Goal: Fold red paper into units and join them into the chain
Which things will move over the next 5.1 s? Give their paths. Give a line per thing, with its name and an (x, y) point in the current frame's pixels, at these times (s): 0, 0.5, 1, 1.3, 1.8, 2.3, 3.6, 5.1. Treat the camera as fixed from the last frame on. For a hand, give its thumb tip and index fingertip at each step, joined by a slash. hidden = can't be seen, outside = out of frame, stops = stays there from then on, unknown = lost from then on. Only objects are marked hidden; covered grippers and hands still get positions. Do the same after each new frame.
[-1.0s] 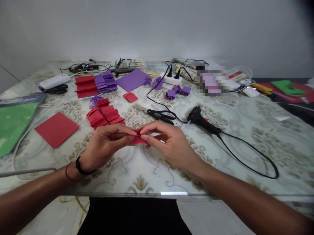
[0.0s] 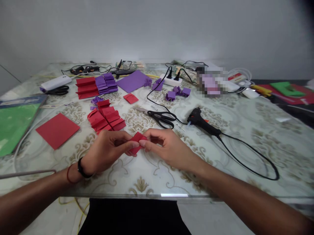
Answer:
small folded red paper unit: (137, 142) (139, 150) (137, 145) (141, 141) (141, 139) (146, 129) (147, 131) (140, 144)
red folded paper chain: (105, 118) (105, 118) (105, 118) (105, 118) (110, 126) (125, 139) (145, 165) (144, 164)
left hand: (139, 144)/(137, 149) (143, 153)/(135, 164) (138, 147)/(128, 159) (108, 108)/(110, 114) (107, 114)/(109, 112) (119, 126)/(121, 120) (127, 146)/(136, 133) (132, 152)/(140, 141)
right hand: (139, 142)/(141, 146) (137, 148)/(146, 156) (139, 141)/(145, 153) (142, 138)/(147, 149) (143, 137)/(145, 145) (149, 127)/(150, 135) (149, 126)/(151, 137) (140, 142)/(134, 136)

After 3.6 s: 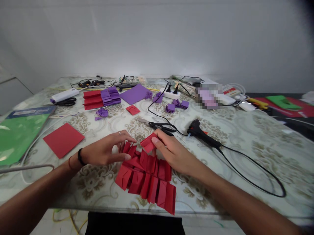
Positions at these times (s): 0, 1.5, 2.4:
small folded red paper unit: (149, 142) (143, 155) (145, 160)
left hand: (130, 157)/(139, 143) (135, 162)/(142, 152) (139, 166)/(142, 156)
right hand: (151, 137)/(153, 148) (142, 153)/(137, 147) (144, 153)/(143, 155)

